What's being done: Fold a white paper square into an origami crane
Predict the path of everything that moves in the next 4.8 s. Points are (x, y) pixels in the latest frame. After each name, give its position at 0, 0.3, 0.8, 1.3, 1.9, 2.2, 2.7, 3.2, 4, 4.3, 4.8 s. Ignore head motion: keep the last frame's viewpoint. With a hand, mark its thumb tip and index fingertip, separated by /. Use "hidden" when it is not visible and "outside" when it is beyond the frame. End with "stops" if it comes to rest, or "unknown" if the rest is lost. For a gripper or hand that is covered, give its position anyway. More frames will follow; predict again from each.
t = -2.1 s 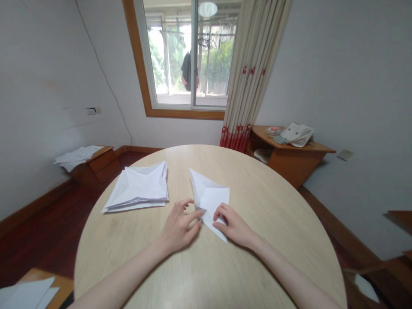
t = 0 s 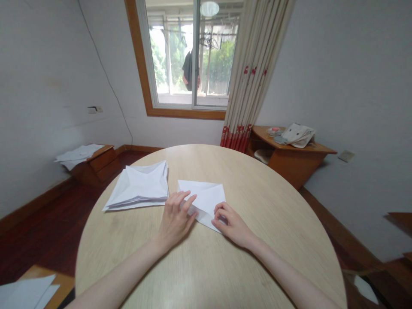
left hand: (194, 209)/(195, 195) (197, 210)/(194, 193) (199, 212)/(192, 191) (198, 214)/(188, 186) (197, 218)/(184, 185) (197, 218)/(184, 185) (198, 218)/(185, 185) (198, 219)/(185, 185) (183, 203)/(189, 202) (172, 195)/(185, 213) (185, 199)/(183, 201)
right hand: (213, 220)/(216, 224) (212, 221)/(214, 225) (211, 221)/(213, 226) (211, 222)/(214, 225) (207, 225)/(209, 226) (205, 229)/(209, 228) (211, 249)/(212, 232) (216, 258)/(213, 233) (218, 213)/(212, 210) (219, 211)/(214, 207) (225, 205)/(222, 200)

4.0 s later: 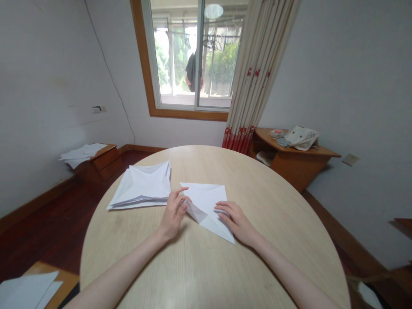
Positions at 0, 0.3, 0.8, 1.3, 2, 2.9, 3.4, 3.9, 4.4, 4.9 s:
white origami paper square: (207, 206) (205, 206) (207, 206) (208, 207) (209, 208) (212, 219) (212, 225) (212, 230) (211, 230) (208, 224)
left hand: (186, 203)/(191, 203) (175, 195)/(187, 213) (188, 199)/(185, 202) (185, 205)/(188, 199) (184, 208)/(175, 179) (188, 205)/(193, 196) (172, 196)/(193, 212) (194, 209)/(203, 224) (205, 232)/(206, 229) (205, 227)/(209, 213)
right hand: (220, 214)/(214, 211) (222, 212)/(216, 209) (227, 206)/(224, 201) (231, 204)/(231, 192) (233, 205)/(233, 191) (245, 200)/(237, 191) (258, 192)/(233, 199) (229, 212)/(221, 219) (218, 229)/(209, 220) (214, 224)/(205, 211)

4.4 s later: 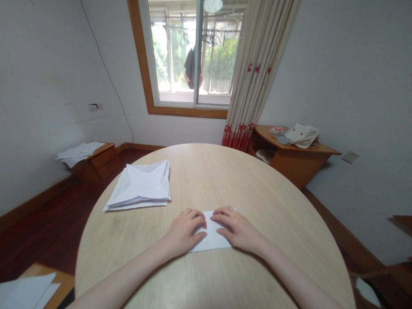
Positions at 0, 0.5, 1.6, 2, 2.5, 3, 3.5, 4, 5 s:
white origami paper square: (211, 231) (209, 225) (208, 225) (209, 225) (209, 222) (209, 222) (209, 220) (209, 221) (213, 217)
left hand: (205, 233)/(207, 230) (205, 227)/(209, 213) (206, 228)/(205, 210) (207, 237)/(208, 213) (204, 247)/(207, 212) (201, 241)/(206, 220) (199, 226)/(202, 226) (192, 212)/(199, 208) (203, 229)/(208, 214)
right hand: (219, 229)/(209, 221) (214, 224)/(205, 211) (212, 224)/(216, 204) (214, 234)/(214, 205) (214, 231)/(211, 207) (217, 245)/(211, 207) (216, 239)/(212, 209) (235, 213)/(224, 202) (243, 198)/(237, 194)

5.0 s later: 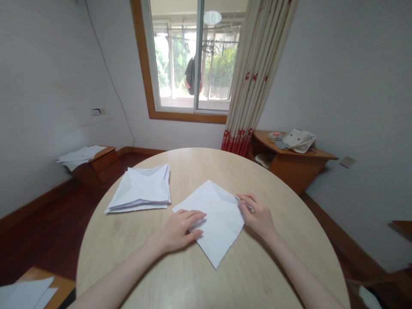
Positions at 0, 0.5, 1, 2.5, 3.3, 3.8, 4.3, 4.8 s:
white origami paper square: (212, 220) (211, 214) (211, 212) (208, 206) (208, 206) (207, 205) (208, 210) (204, 214)
left hand: (202, 231)/(207, 217) (205, 262)/(207, 215) (194, 243)/(206, 225) (187, 206)/(182, 189) (189, 210)/(200, 197) (199, 215)/(202, 199) (202, 220)/(203, 208) (203, 225)/(202, 210)
right hand: (241, 201)/(235, 197) (236, 206)/(230, 206) (236, 207)/(230, 207) (234, 203)/(235, 191) (217, 214)/(218, 194) (213, 216)/(211, 196) (213, 219)/(213, 207) (210, 224)/(208, 211)

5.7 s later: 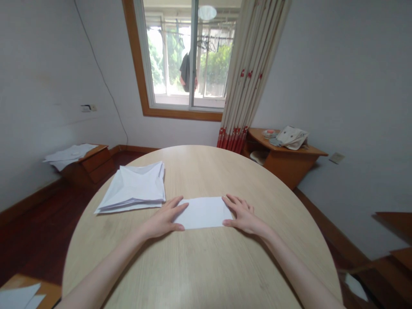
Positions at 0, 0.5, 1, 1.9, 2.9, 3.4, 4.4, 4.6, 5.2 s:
white origami paper square: (203, 212) (203, 213) (205, 213) (208, 205) (206, 210) (204, 209) (207, 203) (207, 205) (210, 209)
left hand: (183, 227)/(187, 204) (184, 232)/(187, 198) (188, 225)/(190, 197) (180, 206)/(192, 198) (188, 213)/(190, 209) (193, 215)/(194, 199) (178, 202)/(180, 188) (183, 205)/(184, 195) (183, 209)/(193, 204)
right hand: (222, 222)/(222, 198) (221, 223)/(222, 194) (222, 212)/(225, 191) (229, 200)/(229, 189) (229, 205)/(226, 209) (227, 207)/(223, 210) (233, 201)/(231, 205) (232, 202)/(230, 205) (230, 206)/(225, 206)

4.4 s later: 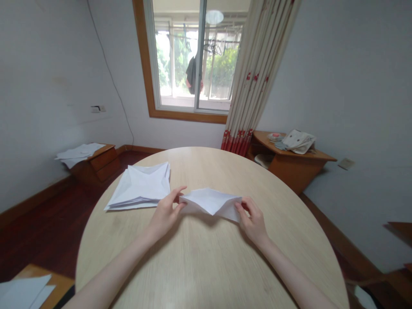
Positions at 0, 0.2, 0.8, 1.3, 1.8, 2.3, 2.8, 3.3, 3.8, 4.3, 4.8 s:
white origami paper square: (212, 204) (212, 206) (215, 210) (211, 212) (208, 219) (209, 219) (210, 217) (212, 212) (206, 216) (208, 230) (205, 232)
left hand: (183, 202)/(186, 188) (188, 206)/(190, 196) (188, 209)/(198, 204) (194, 215)/(199, 216) (193, 214)/(202, 214) (196, 218)/(198, 217) (202, 224)/(202, 218) (195, 211)/(195, 202) (190, 204)/(190, 207) (198, 218)/(198, 213) (195, 218)/(198, 206)
right hand: (238, 203)/(236, 207) (237, 204)/(234, 208) (235, 208)/(230, 208) (228, 217)/(217, 210) (221, 223)/(211, 218) (216, 239)/(211, 222) (224, 227)/(212, 224) (232, 207)/(230, 209) (223, 216)/(225, 207) (220, 218)/(218, 209) (210, 229)/(202, 216)

